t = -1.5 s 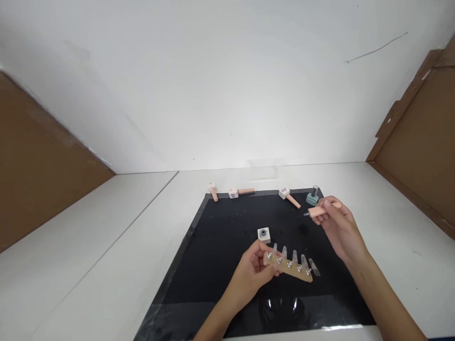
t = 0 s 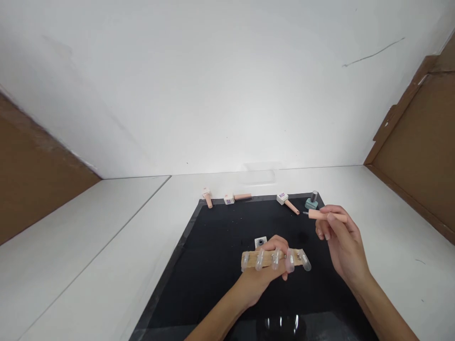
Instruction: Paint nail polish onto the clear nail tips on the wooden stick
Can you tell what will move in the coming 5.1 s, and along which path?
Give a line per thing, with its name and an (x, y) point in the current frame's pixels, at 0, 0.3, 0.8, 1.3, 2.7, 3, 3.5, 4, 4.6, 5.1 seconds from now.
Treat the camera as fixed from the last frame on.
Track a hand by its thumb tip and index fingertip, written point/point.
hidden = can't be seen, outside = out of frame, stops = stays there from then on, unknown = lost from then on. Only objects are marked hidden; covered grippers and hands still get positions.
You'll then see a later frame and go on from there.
wooden stick with clear nail tips: (274, 259) (268, 254) (263, 258) (262, 261) (263, 266) (263, 266) (263, 270) (264, 271) (264, 273) (259, 262)
pink nail polish brush cap: (326, 216) (310, 236) (308, 237) (301, 246) (297, 240) (301, 240) (299, 240) (294, 249) (294, 249) (294, 226)
left hand: (294, 261)/(288, 260) (288, 256)/(279, 255) (285, 264)/(275, 263) (284, 265)/(274, 263) (275, 263)/(273, 267) (275, 264)/(274, 267) (276, 266)/(274, 269) (278, 266)/(271, 271) (277, 264)/(270, 274) (279, 264)/(269, 265)
right hand: (328, 212)/(321, 213) (315, 234)/(308, 246) (307, 231)/(302, 243) (293, 240)/(295, 257) (284, 244)/(293, 257) (290, 242)/(295, 254) (287, 242)/(292, 253) (279, 249)/(285, 257) (279, 246)/(285, 256) (288, 229)/(280, 227)

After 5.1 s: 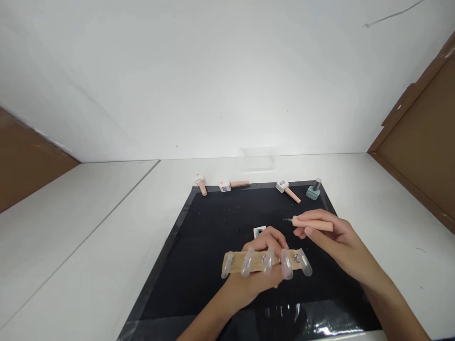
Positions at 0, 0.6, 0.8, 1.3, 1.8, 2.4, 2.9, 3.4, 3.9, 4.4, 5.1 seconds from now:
wooden stick with clear nail tips: (265, 260) (267, 243) (294, 229) (298, 268) stops
open white square nail polish bottle: (259, 232) (259, 232) (259, 232) (262, 240) (266, 237) (273, 257) (271, 252) (273, 252) (274, 253) stops
pink nail polish brush cap: (311, 224) (314, 224) (344, 218) (337, 258) (361, 225) (319, 255) (319, 261) (317, 261) (314, 259) (315, 258) (318, 258)
left hand: (294, 269)/(280, 268) (292, 262)/(280, 241) (277, 258)/(268, 243) (261, 255)/(261, 241) (267, 246)/(264, 241) (265, 259)/(267, 252) (265, 255)/(265, 248) (268, 253)/(269, 248) (269, 255)/(268, 249) (270, 256)/(271, 250) (270, 258)/(273, 250)
right hand: (303, 227)/(293, 224) (298, 250)/(304, 224) (327, 241)/(333, 218) (323, 277)/(324, 262) (362, 227)/(347, 230) (316, 259)/(301, 247) (308, 256)/(300, 253) (305, 256)/(297, 254) (304, 256)/(297, 251) (310, 262)/(299, 253) (316, 259)/(305, 250)

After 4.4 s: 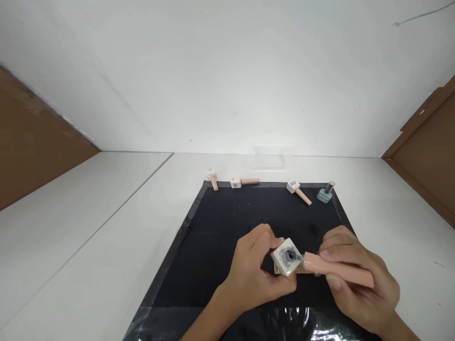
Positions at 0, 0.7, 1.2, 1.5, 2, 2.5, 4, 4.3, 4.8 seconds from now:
open white square nail polish bottle: (287, 257) (288, 259) (289, 259) (291, 262) (295, 260) (293, 259) (294, 256) (294, 258) (295, 264)
pink nail polish brush cap: (337, 269) (339, 269) (349, 261) (341, 249) (339, 253) (341, 254) stops
left hand: (282, 259)/(284, 253) (281, 261)/(286, 254) (283, 261)/(287, 254) (285, 262)/(291, 254) (287, 261)/(297, 247) (287, 259)/(296, 247) (289, 253)/(293, 251) (288, 255)/(293, 253) (288, 259)/(292, 260)
right hand: (331, 273)/(319, 261) (336, 270)/(325, 259) (351, 265)/(334, 258) (342, 244)/(330, 249) (338, 251)/(327, 252) (341, 253)/(329, 255) (339, 253)/(329, 257) (341, 254)/(329, 261) (343, 249)/(338, 274)

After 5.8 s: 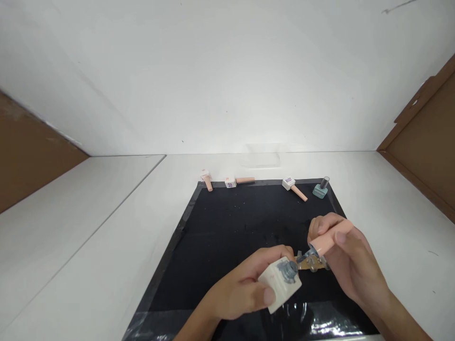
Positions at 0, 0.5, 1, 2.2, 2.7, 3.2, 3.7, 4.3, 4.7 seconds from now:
open white square nail polish bottle: (280, 283) (281, 273) (280, 272) (279, 268) (280, 259) (279, 255) (279, 253) (280, 249) (282, 250)
left hand: (283, 297)/(286, 285) (283, 288)/(289, 275) (285, 286)/(287, 275) (293, 297)/(277, 265) (297, 274)/(274, 255) (286, 257)/(282, 245) (285, 250)/(285, 241) (286, 243)/(281, 248) (287, 244)/(281, 252)
right hand: (334, 229)/(321, 239) (335, 236)/(320, 238) (335, 238)/(321, 242) (333, 235)/(319, 242) (332, 235)/(329, 255) (327, 228)/(340, 259) (327, 226)/(349, 263) (328, 229)/(348, 268) (328, 228)/(346, 266)

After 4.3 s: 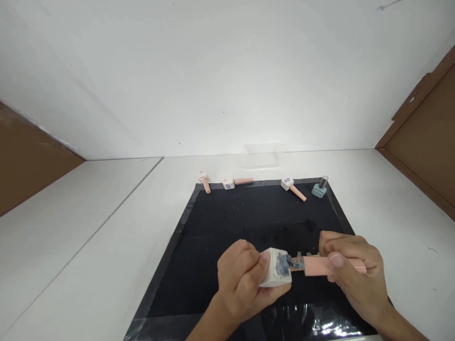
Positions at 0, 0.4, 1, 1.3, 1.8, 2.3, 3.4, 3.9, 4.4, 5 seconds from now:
open white square nail polish bottle: (275, 268) (277, 268) (262, 254) (266, 261) (261, 263) (266, 270) stops
pink nail polish brush cap: (333, 266) (332, 264) (331, 249) (328, 241) (329, 245) (324, 247) (322, 253) (312, 255) (321, 254) (329, 257)
left hand: (282, 260)/(276, 268) (283, 259)/(277, 271) (273, 254)/(260, 254) (277, 275)/(265, 256) (266, 274)/(270, 262) (273, 287)/(272, 271) (285, 287)/(263, 270) (290, 291)/(264, 272) (290, 288)/(266, 270) (290, 286)/(266, 269)
right hand: (329, 248)/(352, 291) (328, 247)/(349, 288) (329, 246)/(323, 258) (322, 248)/(322, 237) (333, 247)/(322, 244) (324, 245)/(317, 245) (320, 252)/(316, 256) (309, 260)/(302, 253) (321, 257)/(310, 252) (334, 262)/(317, 260)

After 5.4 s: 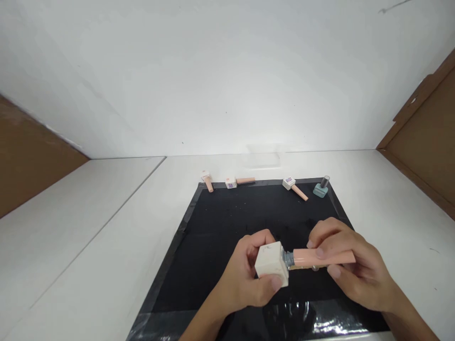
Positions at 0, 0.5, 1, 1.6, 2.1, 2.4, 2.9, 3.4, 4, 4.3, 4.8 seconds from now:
open white square nail polish bottle: (272, 264) (272, 263) (272, 265) (269, 259) (271, 254) (273, 253) (272, 255) (271, 258) (270, 261) (270, 259) (268, 249)
pink nail polish brush cap: (323, 257) (334, 254) (323, 260) (338, 250) (330, 252) (329, 252) (326, 250) (325, 247) (320, 244) (315, 241) (316, 239)
left hand: (294, 283)/(270, 265) (291, 279)/(269, 266) (291, 281)/(269, 267) (279, 275)/(277, 244) (276, 269)/(281, 239) (279, 265)/(285, 239) (277, 268)/(286, 242) (278, 270)/(284, 247) (280, 273)/(285, 249) (279, 273)/(285, 248) (279, 266)/(277, 235)
right hand: (319, 262)/(315, 267) (338, 257)/(335, 273) (324, 266)/(337, 290) (348, 251)/(350, 251) (342, 251)/(342, 273) (332, 252)/(343, 275) (333, 249)/(335, 263) (334, 241)/(338, 248) (326, 231)/(327, 239) (321, 223)/(321, 237) (323, 219)/(326, 233)

